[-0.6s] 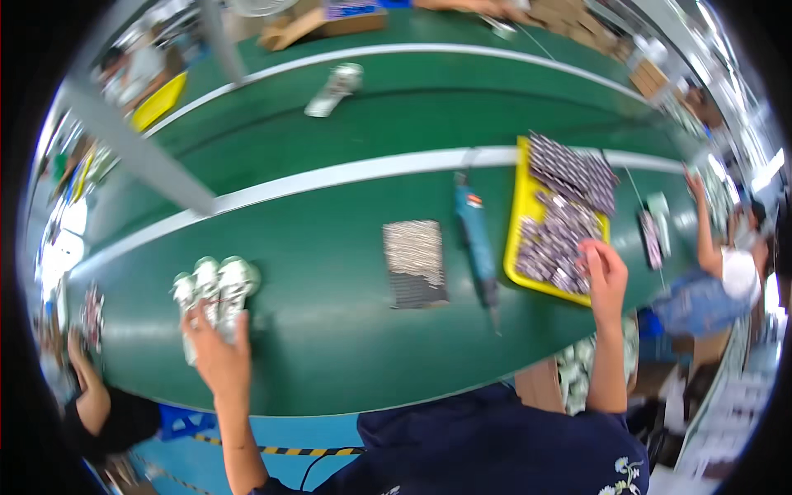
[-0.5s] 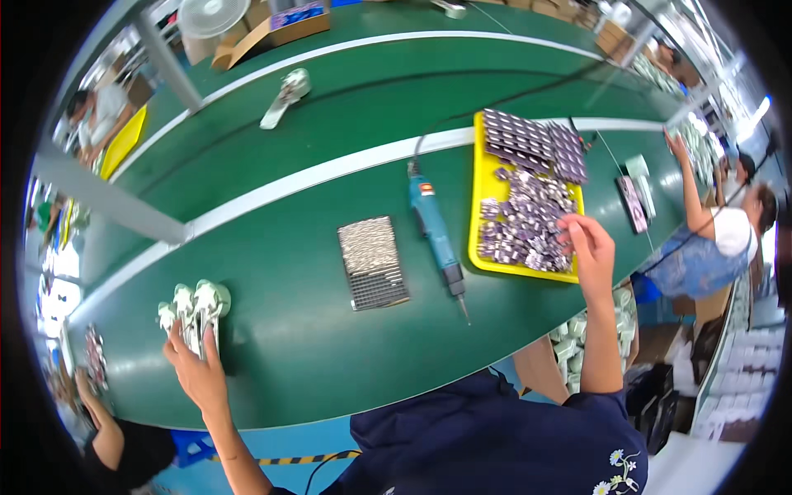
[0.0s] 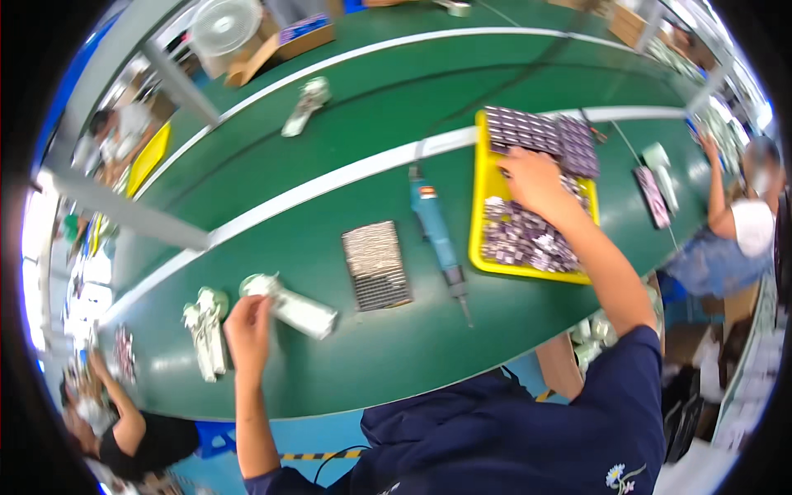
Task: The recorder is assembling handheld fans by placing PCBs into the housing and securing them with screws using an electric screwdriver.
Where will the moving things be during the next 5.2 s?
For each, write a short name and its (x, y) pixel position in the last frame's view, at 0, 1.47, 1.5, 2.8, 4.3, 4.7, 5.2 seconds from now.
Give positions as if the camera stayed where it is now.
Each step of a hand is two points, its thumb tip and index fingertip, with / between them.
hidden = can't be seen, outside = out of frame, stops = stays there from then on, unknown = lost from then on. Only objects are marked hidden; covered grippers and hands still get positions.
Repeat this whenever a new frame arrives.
pale green handheld fan housing: (287, 304) (322, 323) (321, 323) (329, 321) stops
teal electric screwdriver: (437, 231) (437, 231) (437, 231) (437, 231) (322, 262) (331, 260) (334, 256)
left hand: (264, 302)/(263, 299) (321, 328)/(323, 302) (322, 328)/(323, 301) (326, 335)/(321, 329) (336, 336)/(325, 333) (339, 341)/(327, 328) (334, 335)/(327, 331)
right hand: (511, 179)/(509, 170) (356, 331)/(338, 313) (356, 332)/(339, 314) (443, 240)/(463, 214) (378, 235)/(319, 217) (386, 230)/(328, 212) (389, 232)/(334, 209)

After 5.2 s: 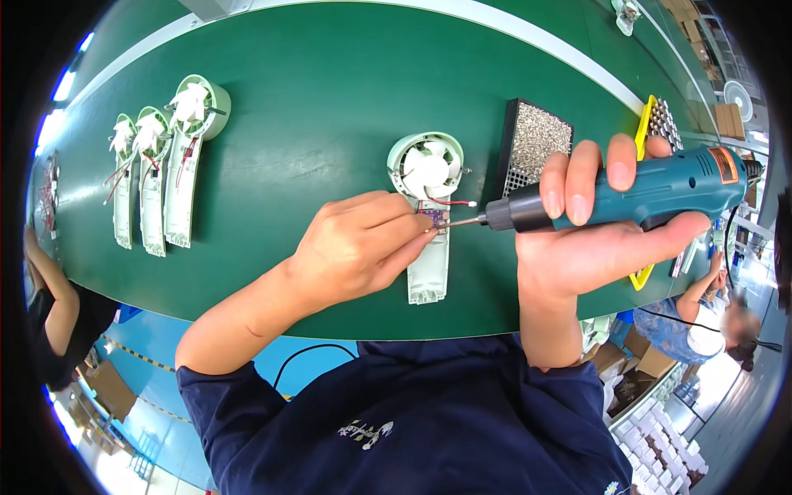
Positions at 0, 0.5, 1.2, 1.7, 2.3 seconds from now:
teal electric screwdriver: (631, 193) (644, 213) (581, 338) (526, 375) (598, 214)
left hand: (422, 235)/(421, 228) (419, 238)/(422, 226) (428, 239)/(427, 223) (435, 236)/(428, 224) (428, 234)/(431, 214)
right hand: (703, 238)/(656, 135) (704, 286)/(662, 132) (586, 449)/(657, 295) (538, 449)/(581, 347) (581, 217)/(598, 202)

